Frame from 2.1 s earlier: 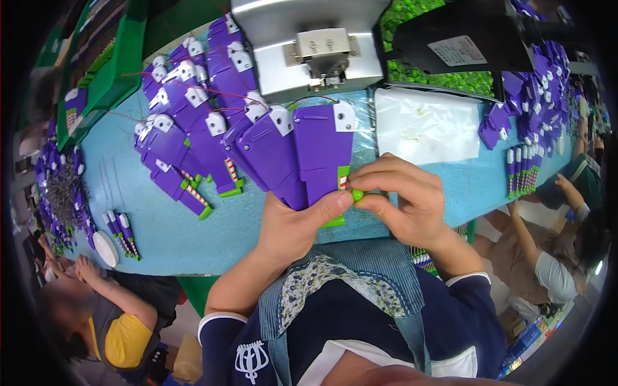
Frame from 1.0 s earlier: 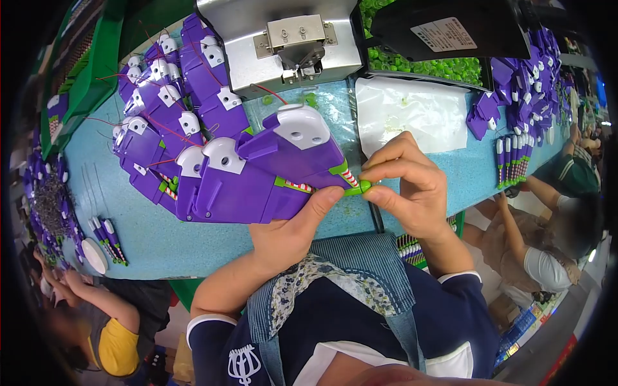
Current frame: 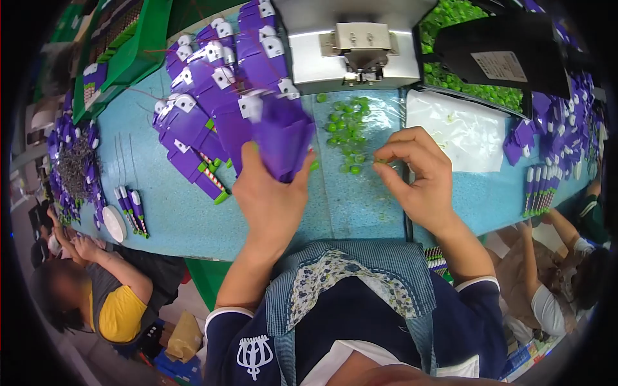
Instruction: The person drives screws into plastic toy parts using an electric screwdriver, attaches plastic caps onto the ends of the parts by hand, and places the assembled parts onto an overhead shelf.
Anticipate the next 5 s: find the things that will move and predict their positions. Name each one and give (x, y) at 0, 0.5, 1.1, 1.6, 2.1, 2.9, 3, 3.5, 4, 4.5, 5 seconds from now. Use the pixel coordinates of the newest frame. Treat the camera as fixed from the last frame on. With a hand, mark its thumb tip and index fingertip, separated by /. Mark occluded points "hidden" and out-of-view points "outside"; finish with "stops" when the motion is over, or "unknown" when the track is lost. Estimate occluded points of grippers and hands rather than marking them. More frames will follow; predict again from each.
bunch of purple toy wings: (280, 137) (287, 161) (319, 153) (315, 155) (309, 177) (282, 187) (272, 187) (222, 165) (249, 169) (293, 161) (298, 167)
green plastic cap: hidden (372, 194) (446, 142) (435, 166) (393, 196) (361, 224) (343, 218) hidden hidden hidden hidden
green plastic cap: hidden hidden hidden hidden hidden hidden hidden hidden (376, 187) (358, 199) (377, 199)
left hand: (308, 153)/(269, 149) (357, 198)/(343, 170) (347, 184)/(344, 158) (366, 189)/(358, 167) (374, 195)/(365, 177) (355, 234)/(342, 200) (336, 216)/(326, 191) (251, 170)/(226, 168) (292, 206)/(278, 160) (348, 205)/(335, 163) (351, 203)/(339, 164)
right hand: (383, 167)/(381, 155) (375, 200)/(377, 179) (447, 152)/(454, 143) (433, 173)/(438, 159) (387, 207)/(394, 192) (365, 229)/(368, 213) (370, 206)/(373, 192) (370, 179)/(365, 170) (378, 194)/(380, 177) (362, 201)/(365, 188) (378, 207)/(383, 191)

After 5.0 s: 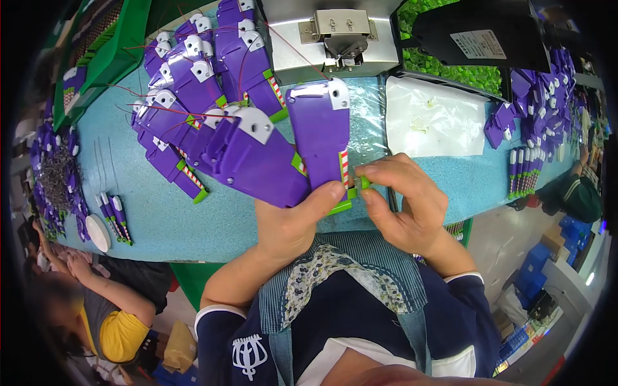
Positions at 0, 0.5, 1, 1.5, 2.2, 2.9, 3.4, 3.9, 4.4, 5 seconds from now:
bunch of purple toy wings: (280, 154) (301, 157) (298, 156) (291, 146) (292, 137) (276, 143) (276, 171) (272, 150) outside (105, 1)
green plastic cap: (363, 181) (358, 167) (346, 181) (349, 191) (426, 123) (376, 183) (365, 185) (345, 201) hidden hidden
left hand: (337, 188)/(322, 149) (340, 204)/(328, 164) (342, 207)/(338, 168) (339, 189)/(332, 164) (330, 176)/(316, 141) (339, 186)/(326, 153) (339, 187)/(336, 168) (322, 212)/(305, 150) (102, 3)/outside (113, 24)/(130, 12)
right hand: (365, 191)/(369, 172) (359, 181)/(358, 150) (352, 194)/(348, 153) (351, 199)/(352, 177) (429, 132)/(434, 122) (374, 194)/(374, 176) (363, 196)/(369, 187) (351, 212)/(350, 195) (494, 133)/(497, 128) (531, 9)/(532, 16)

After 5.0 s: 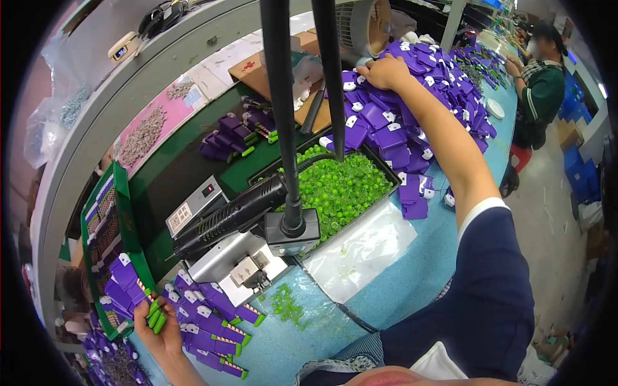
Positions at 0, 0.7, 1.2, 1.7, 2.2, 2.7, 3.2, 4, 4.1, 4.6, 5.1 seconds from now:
bunch of purple toy wings: (127, 288) (115, 237) (169, 172) (201, 161) (201, 161) (201, 161) (201, 161) hidden hidden hidden hidden
left hand: (142, 302)/(146, 292) (126, 241)/(127, 243) (181, 172)/(179, 178) (163, 197)/(160, 194) (133, 299)/(134, 293) (139, 300)/(141, 295) (139, 321)/(141, 312) (235, 343)/(215, 351) (229, 342)/(212, 350) (233, 335)/(201, 343) (234, 334)/(229, 332)
right hand: (357, 70)/(366, 68) (388, 137)/(389, 126) (400, 169)/(399, 162) (408, 53)/(407, 50) (388, 49)/(390, 48) (388, 56)/(389, 55) (392, 49)/(394, 48) (322, 318)/(318, 316) (314, 320)/(308, 317) (307, 327)/(298, 325) (308, 330)/(296, 320)

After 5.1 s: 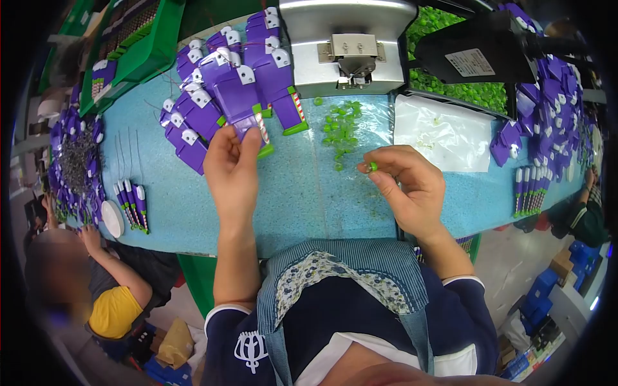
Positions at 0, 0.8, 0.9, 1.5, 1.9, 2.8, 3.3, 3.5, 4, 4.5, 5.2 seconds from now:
bunch of purple toy wings: (239, 104) (342, 145) (345, 139) (334, 150) (333, 166) (188, 175) (297, 147) (307, 148) (317, 149) (326, 148) (308, 164)
green plastic cap: (373, 166) (378, 189) (407, 167) (431, 158) (391, 193) hidden hidden hidden hidden hidden hidden
green plastic cap: hidden hidden hidden hidden hidden hidden (376, 174) (363, 187) (366, 187) (434, 141) (400, 185)
left hand: (256, 130)/(247, 126) (367, 187)/(358, 172) (369, 178)/(366, 168) (370, 191)/(363, 158) (369, 202)/(361, 177) (225, 171)/(204, 182) (342, 188)/(342, 169) (352, 187)/(348, 171) (357, 189)/(353, 174) (349, 178)/(351, 160) (362, 192)/(361, 178)
right hand: (372, 178)/(372, 155) (377, 197)/(385, 181) (405, 175)/(415, 163) (428, 165)/(434, 154) (391, 199)/(393, 186) (370, 150)/(366, 140) (380, 181)/(373, 157) (363, 194)/(368, 174) (370, 195)/(373, 181) (436, 152)/(440, 142) (398, 196)/(401, 180)

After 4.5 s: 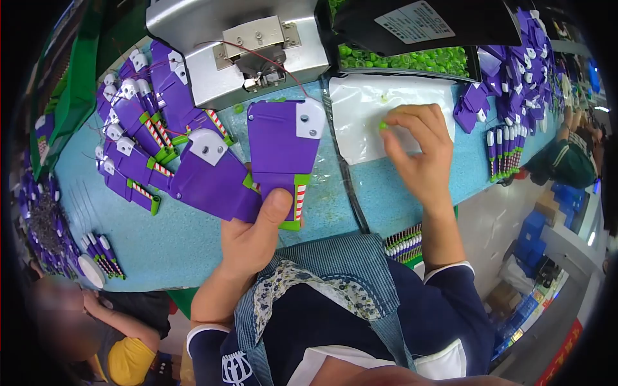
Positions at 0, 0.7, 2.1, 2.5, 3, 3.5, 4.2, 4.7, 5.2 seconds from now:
bunch of purple toy wings: (251, 166) (235, 189) (124, 204) (169, 189) (229, 173) (248, 172) (235, 180) (228, 188) (103, 220)
green plastic cap: (382, 125) (345, 194) hidden hidden hidden hidden hidden hidden hidden
green plastic cap: hidden hidden hidden hidden (297, 195) (332, 184) (361, 172) (319, 203) hidden
left hand: (282, 198)/(282, 173) (302, 208)/(297, 192) (167, 203)/(153, 186) (228, 205)/(213, 184) (285, 197)/(280, 188) (296, 201)/(293, 176) (306, 201)/(295, 183) (296, 213)/(285, 193) (132, 204)/(133, 213)
right hand: (387, 137)/(390, 125) (344, 206)/(344, 188) (312, 128)/(299, 119) (295, 112)/(281, 102) (302, 199)/(293, 181) (328, 199)/(330, 179) (357, 181)/(361, 164) (320, 213)/(325, 200) (281, 136)/(274, 134)

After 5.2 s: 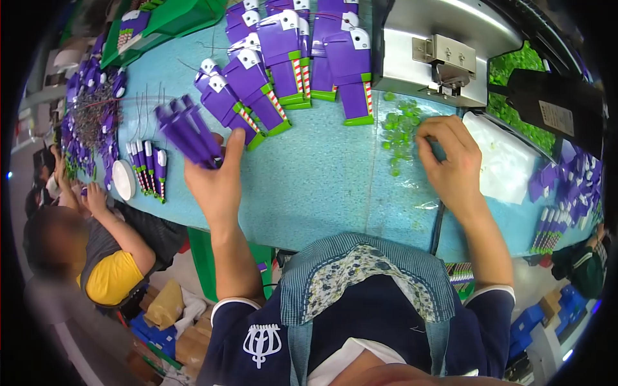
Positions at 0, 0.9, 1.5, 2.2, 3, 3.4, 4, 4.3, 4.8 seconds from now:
bunch of purple toy wings: (190, 133) (370, 149) (379, 148) (372, 167) (312, 150) (307, 164) (303, 164) (370, 157) (395, 158)
green plastic cap: hidden (430, 207) (487, 164) (450, 213) (356, 213) hidden hidden hidden hidden
green plastic cap: hidden hidden hidden hidden hidden hidden (433, 200) (422, 211) (436, 215)
left hand: (239, 133)/(230, 141) (418, 202)/(414, 171) (399, 194)/(394, 157) (422, 208)/(416, 202) (343, 212)/(351, 169) (332, 189)/(302, 170) (354, 204)/(344, 176) (415, 213)/(413, 180) (428, 214)/(427, 180)
right hand: (422, 141)/(421, 136) (424, 214)/(439, 196) (487, 172)/(493, 165) (443, 224)/(451, 208) (428, 184)/(435, 176) (415, 165)/(413, 156) (430, 211)/(440, 192) (416, 218)/(430, 209) (433, 222)/(445, 206)

